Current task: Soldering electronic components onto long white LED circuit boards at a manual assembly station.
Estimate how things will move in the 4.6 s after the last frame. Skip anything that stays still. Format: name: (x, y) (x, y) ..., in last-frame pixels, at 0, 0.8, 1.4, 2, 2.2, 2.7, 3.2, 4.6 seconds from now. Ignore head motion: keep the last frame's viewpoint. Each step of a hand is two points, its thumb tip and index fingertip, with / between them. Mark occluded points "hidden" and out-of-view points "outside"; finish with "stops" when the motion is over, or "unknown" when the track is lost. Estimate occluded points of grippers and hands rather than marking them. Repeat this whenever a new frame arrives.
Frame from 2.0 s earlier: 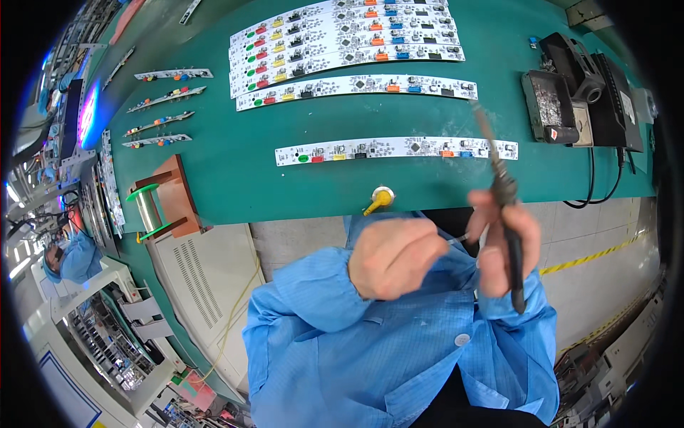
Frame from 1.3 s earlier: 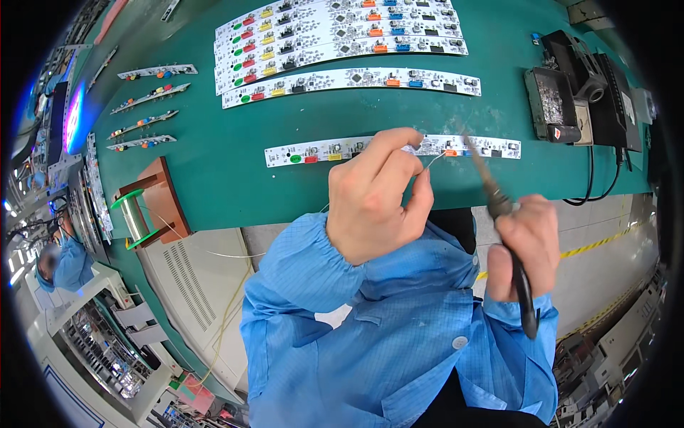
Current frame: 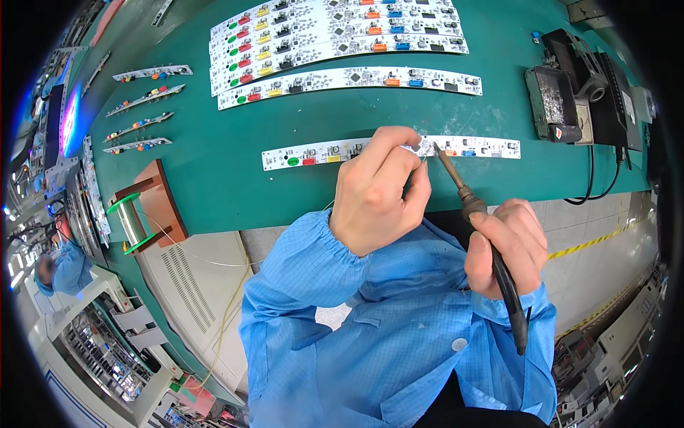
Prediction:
soldering iron: (480, 223) (548, 217) (551, 171) (539, 163) (542, 166) (549, 166) stops
solder wire: (235, 265) (235, 266) (300, 227) stops
long white LED circuit board: (392, 147) (392, 147) (395, 145) (395, 151) (400, 152) (404, 153) (411, 156) outside
left hand: (419, 165)/(415, 169) (413, 174)/(409, 175) (265, 165)/(254, 156) (254, 158)/(252, 160) (248, 157)/(248, 147) (256, 173)/(251, 149) (269, 201)/(259, 168) outside
right hand: (477, 229)/(481, 217) (546, 242)/(550, 211) (533, 172)/(548, 150) (513, 165)/(537, 148) (518, 170)/(541, 164) (524, 171)/(552, 152) (533, 161)/(549, 141) (536, 178)/(553, 154)

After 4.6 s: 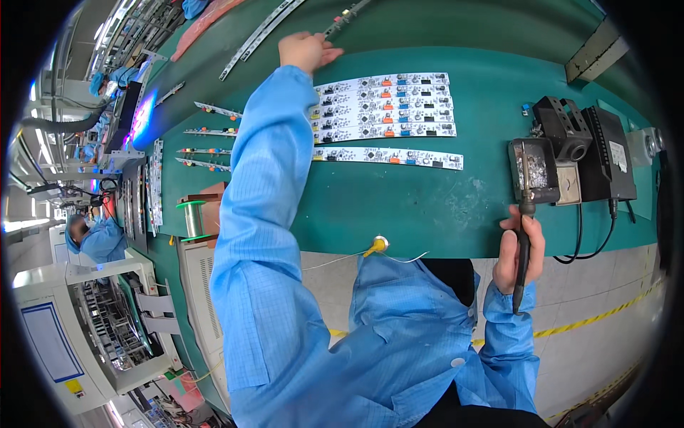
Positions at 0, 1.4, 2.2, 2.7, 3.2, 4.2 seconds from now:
soldering iron: (525, 223) (526, 224) (529, 222) (523, 247) (519, 236) (518, 233)
solder wire: (326, 263) (297, 260) (304, 279) (323, 251) stops
left hand: (319, 35)/(315, 35) (401, 294)/(411, 278) (400, 303)/(407, 298) (435, 238)/(435, 232) (436, 240)/(431, 236) (438, 240)/(433, 239)
right hand: (511, 235)/(525, 214) (511, 229)/(526, 210) (520, 234)/(530, 208) (529, 257)/(522, 239) (525, 243)/(515, 232) (526, 235)/(516, 228)

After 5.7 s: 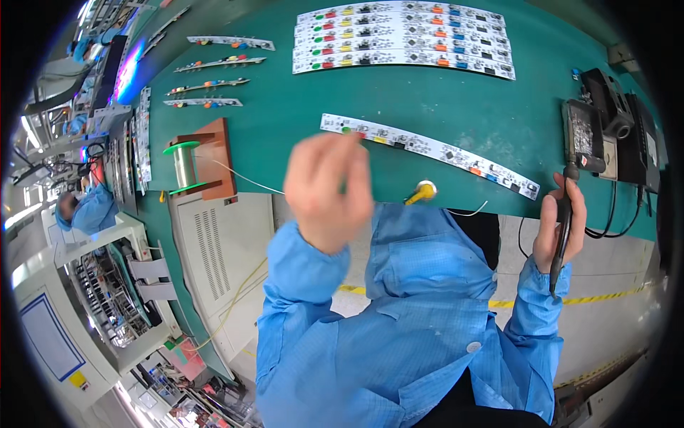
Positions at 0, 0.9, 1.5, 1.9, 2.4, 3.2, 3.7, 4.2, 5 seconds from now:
soldering iron: (569, 193) (554, 182) (535, 170) (532, 180) (618, 163) (616, 181) (605, 204) (600, 202) (583, 201)
long white LED circuit board: (440, 151) (495, 172) (509, 237) (513, 252) (528, 242) (504, 189) (487, 180) (482, 173) (494, 162)
left hand: (359, 157)/(355, 140) (371, 170)/(367, 172) (395, 208)/(388, 209) (426, 214)/(415, 215) (389, 189)/(383, 191) (349, 160)/(344, 159) (343, 162)/(340, 145) (342, 151)/(344, 123) (303, 132)/(303, 107)
right hand: (556, 200)/(571, 179) (529, 192)/(554, 169) (505, 209)/(534, 160) (512, 218)/(525, 174) (588, 164)/(622, 137) (601, 196)/(619, 168) (584, 201)/(604, 196) (574, 202)/(601, 196) (551, 213)/(586, 201)

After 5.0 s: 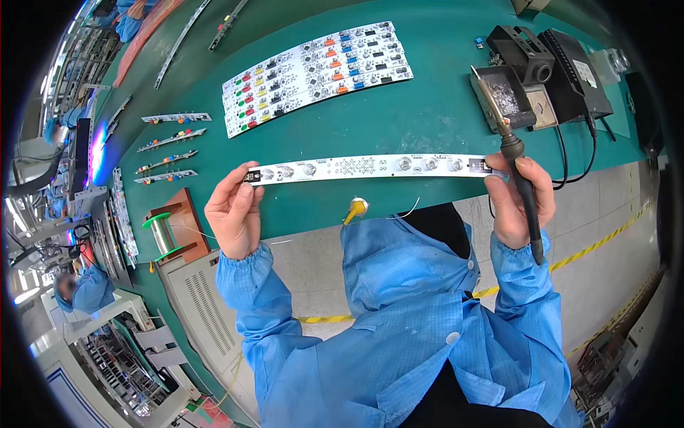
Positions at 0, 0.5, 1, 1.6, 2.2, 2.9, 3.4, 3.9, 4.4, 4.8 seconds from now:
soldering iron: (515, 160) (501, 151) (507, 153) (506, 153) (501, 152) (510, 170) (515, 172) (509, 163) (507, 156) (507, 157)
solder wire: (280, 242) (280, 242) (280, 242) (280, 242) (280, 242) (293, 242) (295, 221) stops
long white LED circuit board: (369, 166) (353, 152) outside (226, 45) stops
long white LED circuit board: (317, 94) (317, 94) (317, 94) (318, 104) (369, 173) (371, 178) stops
left hand: (246, 187)/(241, 166) (226, 172)/(236, 162) (225, 32)/(230, 34) (317, 114)/(312, 99) (385, 195)/(380, 176) (413, 226)/(417, 220) (421, 193)/(420, 190) stops
right hand: (489, 185)/(516, 159) (493, 170)/(504, 143) (496, 173)/(507, 146) (495, 165)/(506, 139) (487, 161)/(499, 135) (516, 185)/(512, 153) (519, 176)/(511, 166) (512, 163)/(503, 157) (511, 154)/(499, 151) (512, 155)/(500, 151)

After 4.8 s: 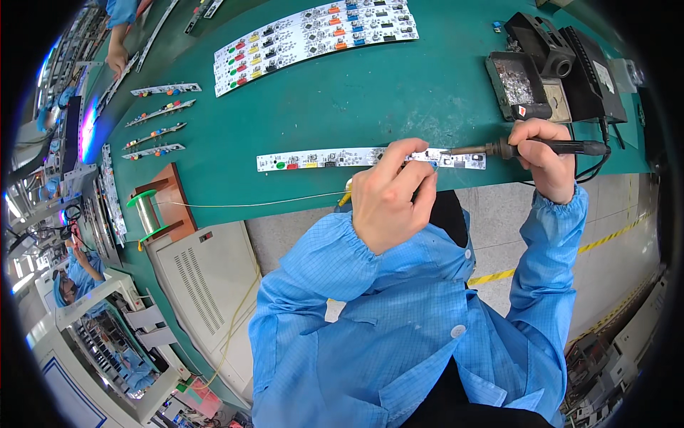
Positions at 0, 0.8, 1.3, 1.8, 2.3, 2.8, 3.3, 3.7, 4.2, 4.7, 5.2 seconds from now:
soldering iron: (520, 148) (539, 158) (510, 153) (532, 157) (528, 160) (531, 151) (545, 139) (536, 134) (536, 136) (524, 138) (510, 135)
solder wire: (283, 201) (273, 220) stops
long white LED circuit board: (371, 156) (373, 156) (373, 155) (368, 156) (377, 155) (375, 155) outside outside stops
long white LED circuit board: (313, 49) (313, 49) (313, 49) (313, 49) (313, 49) (313, 49) (313, 49) (313, 49) (311, 61) (382, 155) (379, 145)
left hand: (428, 176)/(426, 177) (267, 167)/(266, 177) (266, 168)/(264, 162) (243, 175)/(242, 157) (244, 171)/(242, 157) (255, 175)/(250, 158) (183, 61)/(194, 56) (227, 10)/(228, 8) (307, 65)/(305, 60) (382, 158)/(392, 150) (409, 215)/(404, 201)
right hand: (526, 147)/(513, 141) (532, 168)/(540, 143) (491, 167)/(505, 140) (504, 165)/(530, 148) (496, 180)/(527, 153) (510, 165)/(531, 137) (529, 150)/(545, 125) (519, 146)/(535, 122) (520, 143)/(538, 121) (502, 141)/(521, 114) (488, 142)/(503, 113)

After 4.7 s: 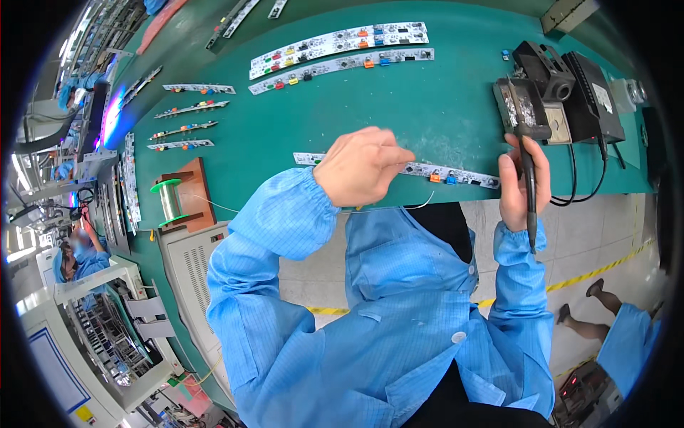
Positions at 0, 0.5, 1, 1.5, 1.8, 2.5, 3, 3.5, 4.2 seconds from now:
soldering iron: (526, 158) (512, 155) (513, 158) (514, 158) (512, 157) (531, 163) (521, 181) (510, 178) (530, 189)
solder wire: (353, 211) (353, 211) (288, 225) (237, 239) (234, 249) (230, 250) (295, 197) stops
left hand: (398, 171)/(407, 164) (419, 224)/(416, 209) (414, 214)/(417, 209) (326, 164)/(323, 166) (292, 157)/(291, 159) (294, 154)/(299, 146) (282, 155)/(281, 155) (274, 177)/(278, 174) (275, 187)/(278, 166)
right hand: (506, 161)/(524, 136) (493, 161)/(507, 135) (495, 162)/(510, 136) (496, 161)/(509, 137) (495, 162)/(508, 137) (518, 165)/(527, 145) (499, 184)/(515, 164) (498, 181)/(505, 168) (506, 189)/(528, 183)

